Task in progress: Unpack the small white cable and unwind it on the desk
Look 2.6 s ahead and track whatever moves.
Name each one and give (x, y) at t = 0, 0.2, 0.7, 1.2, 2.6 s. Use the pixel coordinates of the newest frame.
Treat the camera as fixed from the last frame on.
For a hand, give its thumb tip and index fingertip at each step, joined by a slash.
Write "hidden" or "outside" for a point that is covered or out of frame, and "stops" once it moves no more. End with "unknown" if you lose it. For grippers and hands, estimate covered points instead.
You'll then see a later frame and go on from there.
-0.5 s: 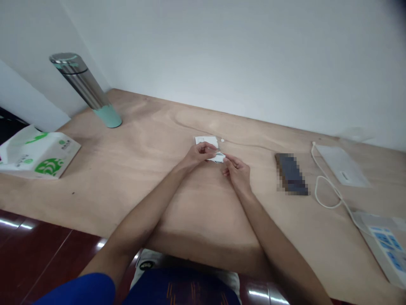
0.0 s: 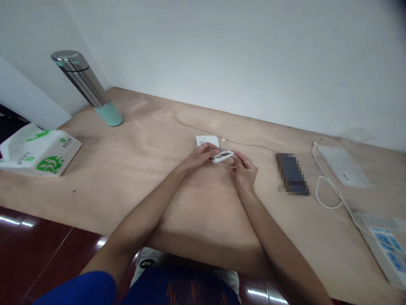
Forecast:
small coiled white cable in a wrapper: (223, 157) (221, 157) (221, 158) (223, 156) (237, 152)
left hand: (220, 151)/(218, 150) (221, 154)/(219, 150) (220, 160)/(219, 149) (220, 157)/(221, 150) (217, 149)/(210, 130)
right hand: (235, 154)/(233, 151) (233, 155)/(232, 151) (226, 157)/(226, 153) (231, 155)/(230, 151) (250, 150)/(248, 151)

